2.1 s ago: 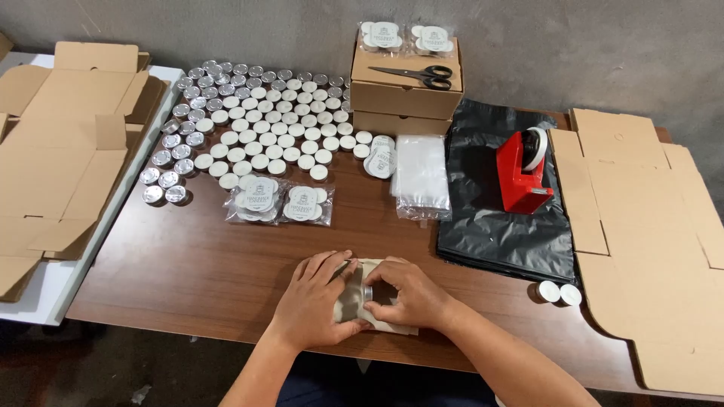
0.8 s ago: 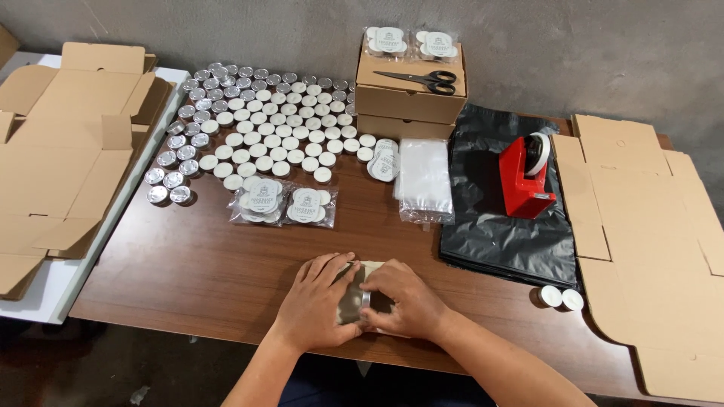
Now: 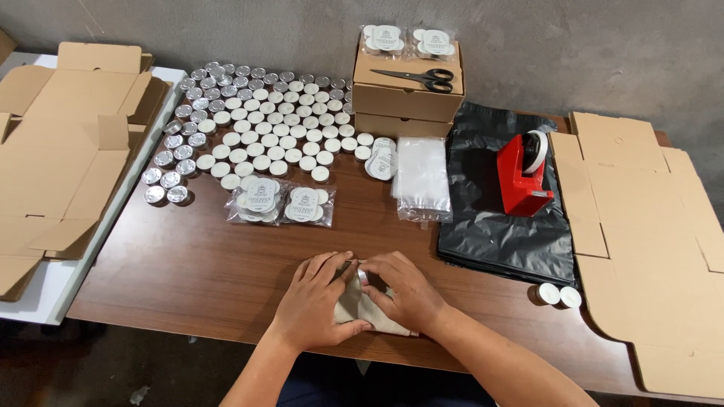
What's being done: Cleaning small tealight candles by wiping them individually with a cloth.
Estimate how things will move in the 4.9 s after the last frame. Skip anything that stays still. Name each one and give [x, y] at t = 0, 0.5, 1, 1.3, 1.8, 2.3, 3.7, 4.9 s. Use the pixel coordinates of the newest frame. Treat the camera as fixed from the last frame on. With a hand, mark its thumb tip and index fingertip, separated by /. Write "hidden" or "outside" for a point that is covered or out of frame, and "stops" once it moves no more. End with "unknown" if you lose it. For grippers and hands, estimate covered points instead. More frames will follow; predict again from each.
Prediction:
white tealight candle in metal cup: [363, 277] [364, 293] [366, 277] [365, 295] [367, 279] [361, 299] [366, 281] [367, 284]
right hand: [362, 288]/[360, 269] [359, 304]/[358, 288] [363, 291]/[363, 269] [361, 310]/[360, 288] [364, 294]/[365, 280] [357, 314]/[356, 293] [363, 295]/[361, 271] [363, 294]/[361, 282]

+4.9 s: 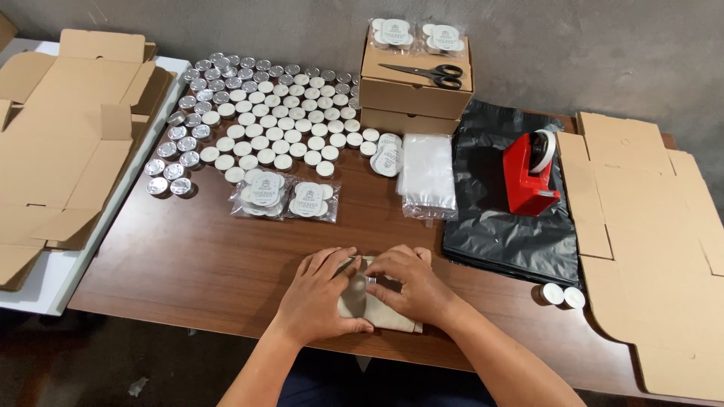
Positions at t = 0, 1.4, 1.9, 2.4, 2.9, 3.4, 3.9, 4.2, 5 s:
white tealight candle in metal cup: [371, 280] [369, 301] [369, 286] [370, 288] [372, 289] [371, 290] [371, 286] [370, 290] [372, 275]
right hand: [366, 290]/[365, 278] [369, 316]/[357, 289] [365, 300]/[357, 279] [358, 299]/[380, 287] [357, 298]/[380, 286] [368, 304]/[363, 283] [369, 297]/[365, 277] [368, 303]/[366, 283] [370, 288]/[363, 254]

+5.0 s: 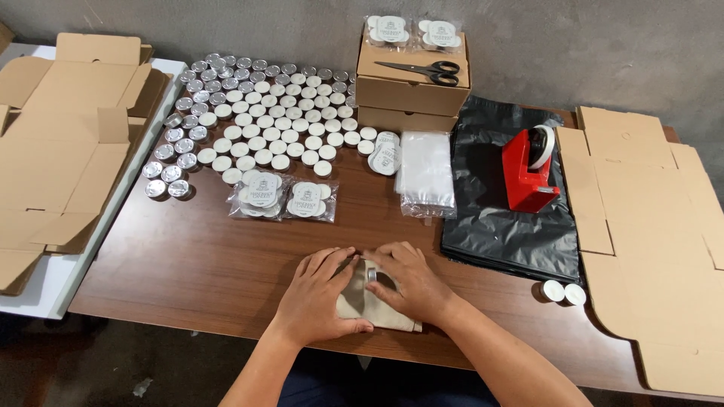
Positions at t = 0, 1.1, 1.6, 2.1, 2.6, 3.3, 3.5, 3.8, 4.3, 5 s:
white tealight candle in metal cup: [371, 275] [369, 285] [369, 278] [366, 275] [368, 273] [371, 270] [370, 272] [373, 292] [392, 276] [491, 280]
right hand: [368, 288]/[362, 253] [364, 299]/[366, 282] [365, 290]/[364, 268] [361, 289]/[363, 265] [366, 285]/[363, 260] [368, 281]/[366, 249] [363, 290]/[364, 259] [369, 305]/[366, 286] [401, 291]/[387, 263] [487, 290]/[491, 273]

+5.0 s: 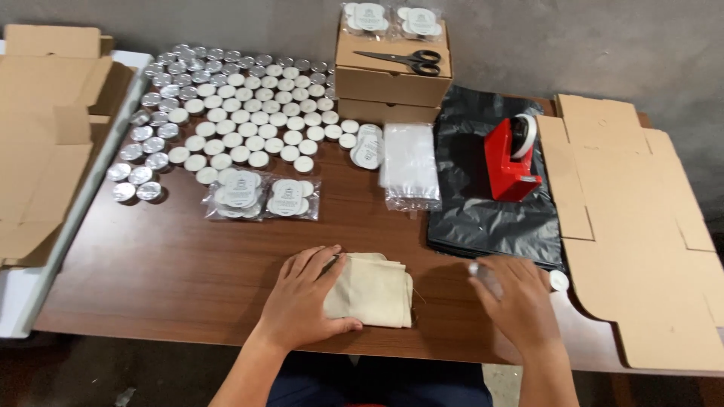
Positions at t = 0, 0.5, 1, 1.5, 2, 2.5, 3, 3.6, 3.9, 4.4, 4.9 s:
white tealight candle in metal cup: [478, 271] [521, 274] stops
white tealight candle in metal cup: [303, 164] [303, 164] [303, 164] [304, 163] [306, 170] [314, 170] [356, 281] [357, 280] [357, 280] [354, 280] [360, 278]
left hand: [362, 328]/[344, 258] [361, 325]/[344, 258] [350, 296]/[335, 247] [309, 169]/[298, 167] [309, 170]/[300, 170] [326, 174]/[322, 172] [357, 310]/[345, 267] stops
right hand: [474, 281]/[478, 264] [511, 285]/[513, 276] [408, 305]/[410, 287] [414, 301]/[417, 281] [413, 300]/[415, 281] [414, 301]/[415, 280] [410, 305]/[409, 283] [362, 296]/[350, 274] [351, 293]/[362, 275] [349, 296]/[364, 277] [362, 291]/[354, 271]

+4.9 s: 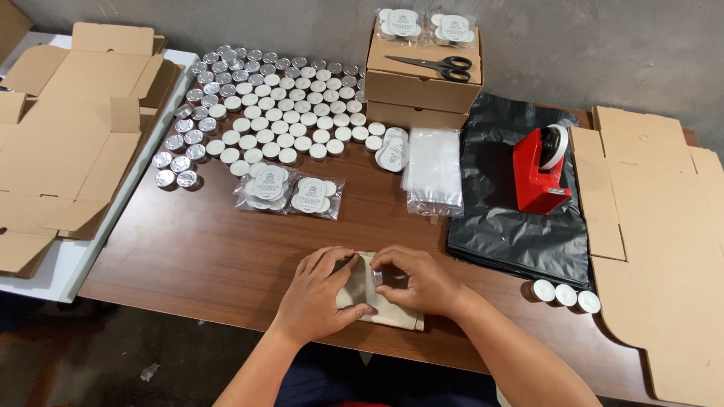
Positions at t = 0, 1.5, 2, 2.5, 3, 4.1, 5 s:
right hand: [378, 290]/[371, 271] [362, 295]/[363, 277] [372, 269]/[370, 268] [363, 288]/[366, 273] [367, 287]/[368, 263] [368, 266]/[367, 270] [365, 290]/[367, 264]

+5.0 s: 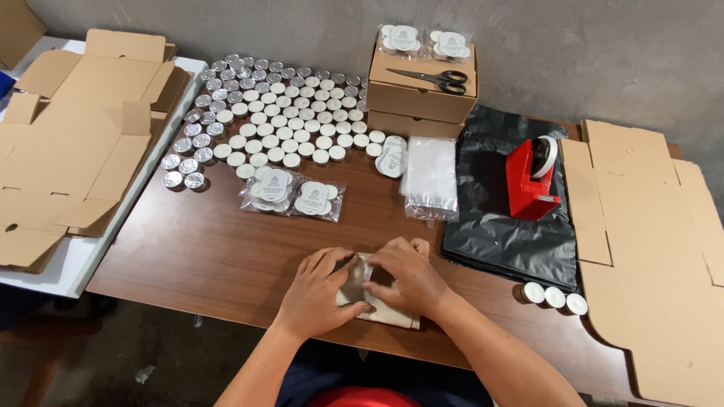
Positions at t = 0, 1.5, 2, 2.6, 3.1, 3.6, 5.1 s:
right hand: [364, 289]/[366, 264] [366, 273]/[367, 265] [365, 282]/[363, 267] [365, 276]/[362, 252] [363, 291]/[364, 271] [363, 300]/[364, 280] [366, 273]/[363, 267]

